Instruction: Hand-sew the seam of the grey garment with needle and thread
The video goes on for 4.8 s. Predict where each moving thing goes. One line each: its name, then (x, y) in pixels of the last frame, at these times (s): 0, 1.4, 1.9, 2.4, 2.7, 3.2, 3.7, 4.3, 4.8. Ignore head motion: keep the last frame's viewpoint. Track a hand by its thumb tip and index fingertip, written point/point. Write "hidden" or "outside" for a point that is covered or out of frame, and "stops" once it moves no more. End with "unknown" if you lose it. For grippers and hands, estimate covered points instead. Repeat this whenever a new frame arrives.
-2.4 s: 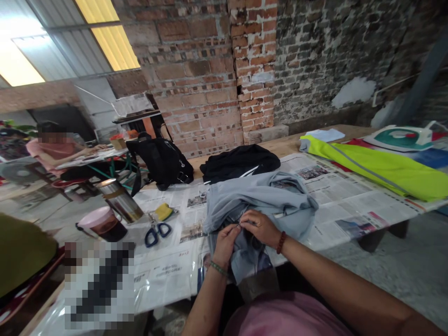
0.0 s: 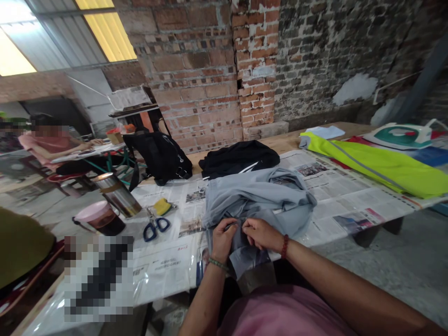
sewing needle with thread: (243, 225) (240, 214) (241, 220) (240, 221) (246, 215) (251, 213) (253, 209) (257, 171) (250, 184)
left hand: (237, 226)/(238, 223) (237, 227)/(241, 224) (239, 227)/(240, 223) (240, 226)/(238, 220) (244, 226)/(242, 222) (245, 229)/(247, 226) (242, 228)/(242, 224) (239, 225)/(237, 223) (239, 224)/(237, 224)
right hand: (244, 230)/(244, 235) (245, 214)/(237, 210) (242, 219)/(243, 221) (240, 222)/(241, 224) (246, 215)/(248, 215) (251, 211)/(255, 212) (255, 205)/(257, 207) (258, 172)/(260, 173) (252, 184)/(250, 183)

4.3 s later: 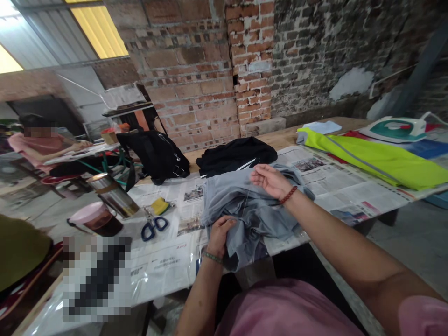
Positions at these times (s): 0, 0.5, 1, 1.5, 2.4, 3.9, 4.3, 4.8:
sewing needle with thread: (253, 168) (247, 181) (239, 213) (239, 214) (238, 215) (241, 220) (240, 221) (243, 218)
left hand: (236, 222)/(235, 220) (237, 221)/(235, 221) (238, 222)/(236, 221) (238, 222)/(237, 221) (240, 222)/(240, 221) (242, 221)/(242, 222) stops
right hand: (255, 168)/(257, 169) (249, 181)/(247, 180) (246, 214)/(239, 217) (246, 216)/(239, 220) (245, 216)/(237, 220) (247, 222)/(241, 221) (243, 225)/(240, 221) (247, 219)/(244, 219)

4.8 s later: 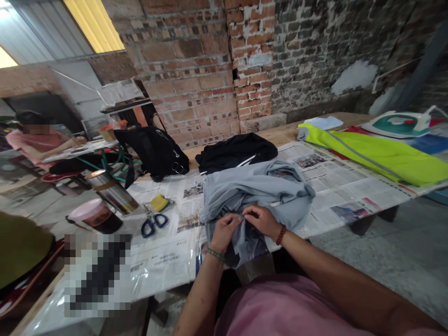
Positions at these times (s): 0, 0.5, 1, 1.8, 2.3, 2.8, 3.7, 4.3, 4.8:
sewing needle with thread: (242, 215) (242, 216) (240, 214) (247, 207) (242, 194) (245, 167) (238, 220) (237, 218) (238, 214)
left hand: (242, 220)/(243, 219) (242, 219)/(242, 220) (241, 218)/(241, 218) (243, 221)/(240, 219) (236, 217)/(235, 214) (230, 215)/(229, 212) (230, 216)/(228, 215) (232, 218)/(233, 215) (236, 219)/(239, 217)
right hand: (246, 216)/(243, 216) (244, 217)/(243, 219) (247, 219)/(240, 215) (250, 206)/(248, 208) (243, 193)/(244, 197) (243, 167)/(245, 170) (241, 219)/(239, 223) (241, 220)/(241, 226) (241, 218)/(239, 220)

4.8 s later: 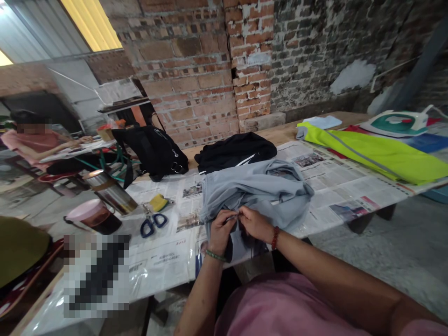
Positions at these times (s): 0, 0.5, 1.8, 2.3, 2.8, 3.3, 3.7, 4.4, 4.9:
sewing needle with thread: (237, 214) (243, 210) (235, 217) (239, 213) (238, 207) (242, 177) (243, 178) (235, 213) (237, 212)
left hand: (235, 219)/(238, 216) (235, 220)/(239, 217) (233, 222)/(232, 211) (237, 220)/(238, 217) (232, 221)/(232, 224) (229, 220)/(229, 219) stops
right hand: (241, 217)/(239, 220) (246, 210)/(243, 208) (237, 221)/(237, 215) (241, 215)/(242, 214) (240, 201)/(242, 202) (240, 177)/(245, 176) (243, 182)/(243, 181) (243, 219)/(233, 222) (241, 220)/(233, 224)

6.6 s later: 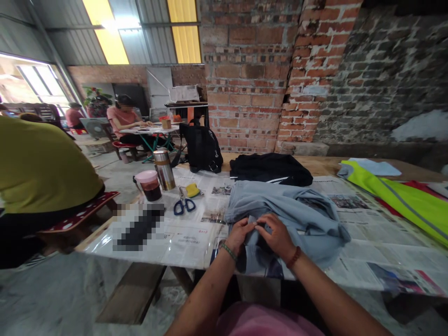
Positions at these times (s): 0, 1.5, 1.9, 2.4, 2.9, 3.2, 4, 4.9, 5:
sewing needle with thread: (255, 223) (268, 187) (270, 188) (260, 231) (261, 231) (261, 229) (264, 208) (264, 224) (264, 224)
right hand: (257, 226)/(256, 225) (270, 187)/(272, 186) (272, 189)/(273, 189) (261, 233)/(260, 237) (261, 233)/(261, 238) (262, 231)/(261, 236) (270, 216)/(267, 205) (266, 229)/(264, 227) (266, 229)/(265, 227)

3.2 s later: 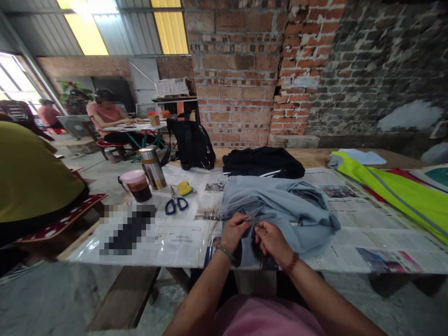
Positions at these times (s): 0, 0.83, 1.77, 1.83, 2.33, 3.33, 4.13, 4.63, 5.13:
sewing needle with thread: (254, 225) (256, 204) (257, 219) (257, 219) (260, 217) (261, 207) (269, 186) (277, 197) (281, 210)
left hand: (251, 223)/(252, 220) (254, 227)/(257, 224) (254, 226)/(256, 221) (254, 226)/(255, 221) (258, 226)/(257, 226) (256, 226)/(251, 228) (255, 225)/(254, 222) (259, 230)/(262, 229) (258, 236)/(260, 238)
right hand: (255, 226)/(255, 232) (262, 212)/(259, 200) (259, 225)/(257, 222) (259, 225)/(258, 222) (261, 221)/(262, 222) (260, 204)/(264, 207) (269, 184)/(273, 186) (277, 197)/(277, 198) (281, 215)/(279, 216)

